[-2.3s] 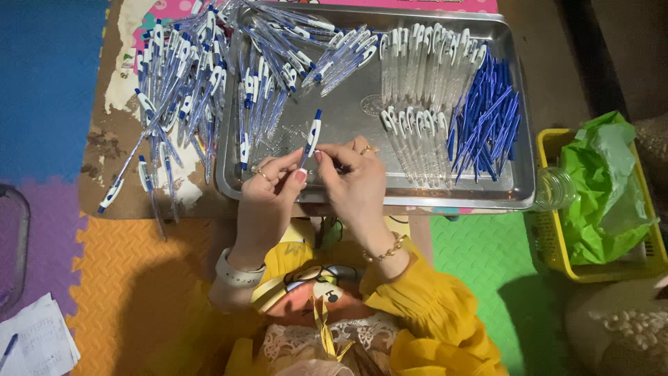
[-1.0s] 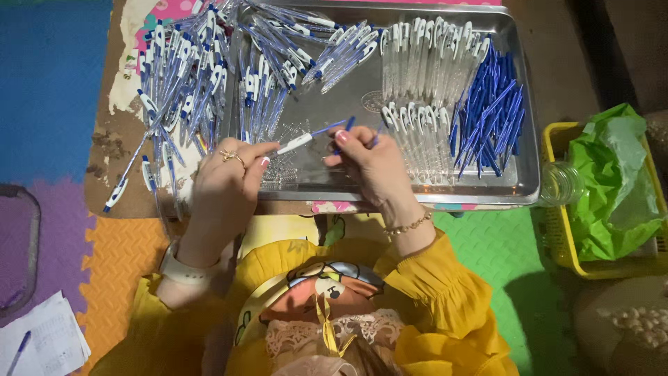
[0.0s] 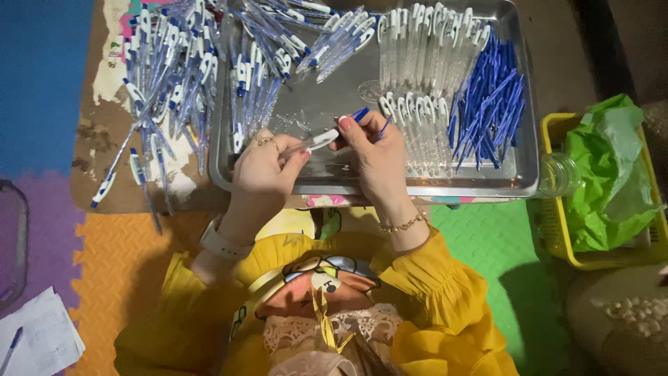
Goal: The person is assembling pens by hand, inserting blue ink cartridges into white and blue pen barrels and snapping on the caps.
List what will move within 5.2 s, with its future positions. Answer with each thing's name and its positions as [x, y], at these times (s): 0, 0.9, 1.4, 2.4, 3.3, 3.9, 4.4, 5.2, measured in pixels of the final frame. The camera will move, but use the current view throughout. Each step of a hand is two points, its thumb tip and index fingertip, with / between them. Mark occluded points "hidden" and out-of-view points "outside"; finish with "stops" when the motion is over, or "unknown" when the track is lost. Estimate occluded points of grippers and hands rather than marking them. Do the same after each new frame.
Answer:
clear pen barrel with white clip: [308, 144] [403, 125] hidden hidden hidden hidden hidden hidden
clear pen barrel with white clip: hidden hidden [331, 60] [325, 135] [316, 151] [309, 145] [304, 156] [294, 132]
blue ink refill: [350, 121] [468, 134] hidden hidden hidden hidden hidden hidden
thin blue rod: [383, 128] [432, 125] [456, 124] [373, 143] [338, 152] [350, 140] [359, 130] [368, 131]
left hand: [304, 154]/[302, 149] [411, 149]/[410, 152] [349, 92]/[351, 86] [329, 158]/[328, 126] [322, 177]/[325, 143] [319, 180]/[315, 140] [294, 178]/[306, 148] [306, 132]/[269, 135]
right hand: [345, 120]/[347, 127] [434, 126]/[436, 120] [435, 115]/[444, 111] [361, 143]/[356, 136] [339, 154]/[333, 149] [334, 151]/[330, 145] [342, 127]/[331, 125] [335, 134]/[332, 138]

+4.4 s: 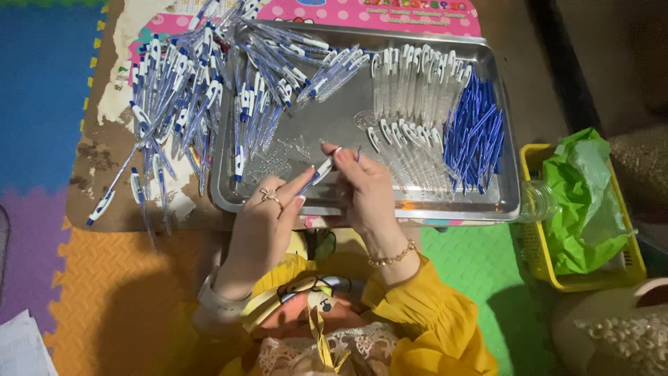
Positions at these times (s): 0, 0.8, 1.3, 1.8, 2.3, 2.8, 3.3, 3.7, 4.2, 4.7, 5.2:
clear pen barrel with white clip: [314, 179] [308, 157] [246, 164] [275, 160] [264, 151] [361, 144] [405, 152] [389, 153] stops
clear pen barrel with white clip: hidden hidden hidden hidden hidden hidden hidden hidden [313, 86] [334, 151] [334, 168]
blue ink refill: hidden hidden [304, 160] [301, 171] [445, 170] hidden hidden hidden hidden hidden hidden
thin blue rod: [358, 156] [366, 156] [360, 159] [348, 164] hidden hidden hidden hidden hidden [354, 164] [343, 172]
left hand: [297, 199]/[309, 171] [312, 156]/[279, 159] [205, 175]/[230, 160] [270, 174]/[265, 175] [256, 165]/[252, 153] [370, 171]/[365, 165] [401, 168]/[395, 141] [356, 132]/[358, 116] [299, 100]/[310, 71] [320, 182]/[326, 167] [320, 200]/[328, 183]
right hand: [342, 152]/[331, 150] [336, 158]/[332, 162] [329, 160]/[333, 168] [318, 169]/[320, 170] [435, 175]/[442, 172] [474, 146]/[493, 131] [422, 175]/[427, 164] [432, 169]/[440, 156] [372, 186]/[371, 174] [357, 172]/[349, 154] [346, 177]/[345, 167]

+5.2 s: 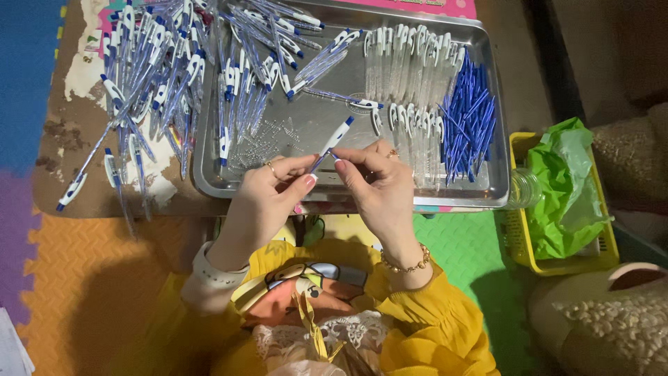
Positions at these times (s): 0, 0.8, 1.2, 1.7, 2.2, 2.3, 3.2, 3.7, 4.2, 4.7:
clear pen barrel with white clip: [326, 151] [320, 153] [308, 168] [273, 146] [257, 143] [233, 139] [316, 117] [393, 134] hidden hidden
clear pen barrel with white clip: [344, 99] [344, 99] [344, 99] [344, 99] [344, 99] [344, 99] [344, 99] [344, 99] [357, 94] [329, 144]
blue ink refill: hidden hidden hidden [320, 143] [344, 132] [344, 133] [490, 123] hidden hidden hidden
thin blue rod: [335, 156] [353, 146] [361, 141] [367, 144] [398, 139] [399, 141] hidden hidden [390, 142] [339, 150]
left hand: [311, 185]/[319, 167] [311, 183]/[309, 163] [291, 184]/[296, 168] [247, 149]/[258, 141] [229, 157]/[242, 143] [221, 157]/[238, 139] [301, 170]/[330, 137] [393, 138]/[386, 124] [343, 97]/[355, 92] [326, 156]/[329, 137]
right hand: [338, 162]/[338, 151] [329, 163]/[328, 154] [341, 135]/[325, 129] [337, 139]/[328, 134] [371, 126]/[362, 123] [372, 126]/[363, 123] [486, 124]/[483, 124] [418, 140]/[421, 126] [382, 145]/[389, 137] [340, 154]/[340, 144]

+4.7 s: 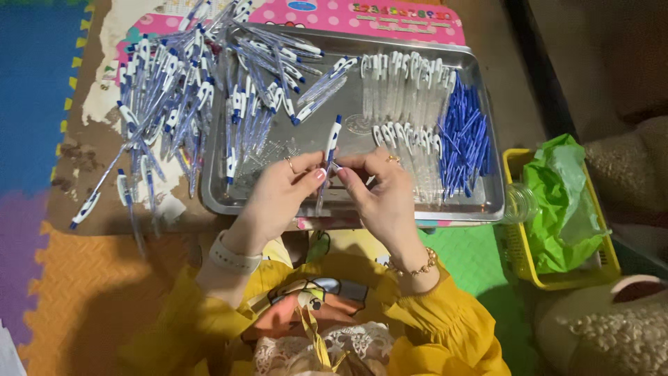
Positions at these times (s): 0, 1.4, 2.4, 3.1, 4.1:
clear pen barrel with white clip: [329, 162] [297, 158] [296, 195] [283, 172] [258, 151]
thin blue rod: [338, 167] hidden [350, 152] [354, 163] [359, 161]
left hand: [326, 173]/[329, 156] [296, 184]/[297, 163] [287, 197]/[308, 194] [277, 174]/[281, 168] [265, 171]/[258, 161]
right hand: [339, 171]/[339, 162] [313, 168]/[312, 162] [332, 146]/[319, 153] [327, 159]/[320, 160] [334, 155]/[336, 161]

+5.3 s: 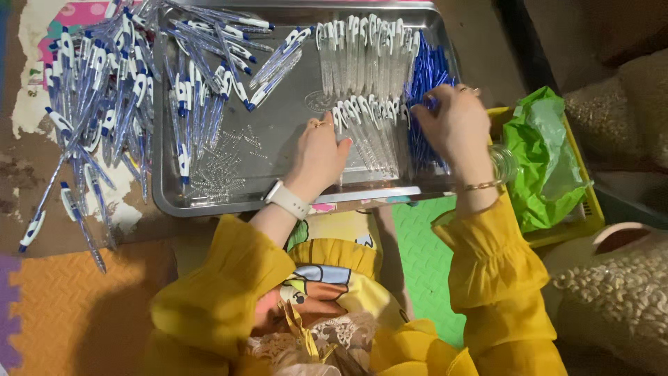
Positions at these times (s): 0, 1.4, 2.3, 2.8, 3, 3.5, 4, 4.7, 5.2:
clear pen barrel with white clip: [273, 81] [257, 175] [256, 188] [259, 182] [264, 181] [260, 185] [243, 192] [216, 176] [231, 168]
left hand: [348, 145]/[326, 118] [261, 191]/[261, 177] [253, 203]/[251, 189] [254, 202]/[248, 188] [258, 202]/[249, 191] [257, 206]/[248, 193] [239, 205]/[238, 193] [203, 189]/[206, 177] [228, 164]/[218, 173]
right hand: [415, 112]/[426, 101] [271, 194]/[268, 189] [260, 188]/[263, 180] [259, 185]/[262, 181] [264, 190]/[265, 186] [258, 193]/[260, 187] [256, 182]/[256, 170] [282, 143]/[277, 142] [264, 157]/[252, 151]

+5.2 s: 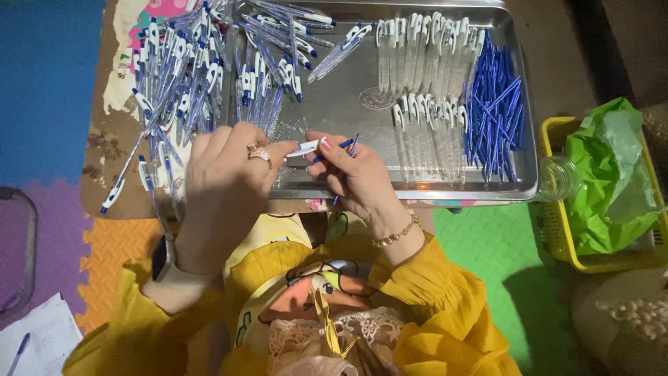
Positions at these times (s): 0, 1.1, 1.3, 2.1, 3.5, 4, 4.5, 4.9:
clear pen barrel with white clip: [289, 154] [290, 149] [287, 151] [278, 133] [422, 130] hidden hidden hidden
clear pen barrel with white clip: hidden hidden hidden hidden hidden hidden [300, 54] [329, 84]
blue ink refill: hidden hidden [326, 135] [322, 136] [511, 102] hidden hidden hidden
thin blue rod: [348, 162] [346, 162] [348, 159] [349, 146] hidden hidden hidden hidden
left hand: [293, 147]/[283, 154] [294, 160]/[295, 129] [284, 165]/[298, 133] [286, 157]/[283, 155] [427, 149]/[419, 132] [338, 110]/[338, 100] [311, 60]/[303, 69] [330, 102]/[326, 91]
right hand: [322, 145]/[310, 139] [320, 148]/[309, 145] [323, 146]/[321, 148] [320, 136]/[322, 144] [501, 105]/[509, 111] [463, 115]/[474, 111] [410, 140]/[418, 136] [380, 145]/[373, 142]

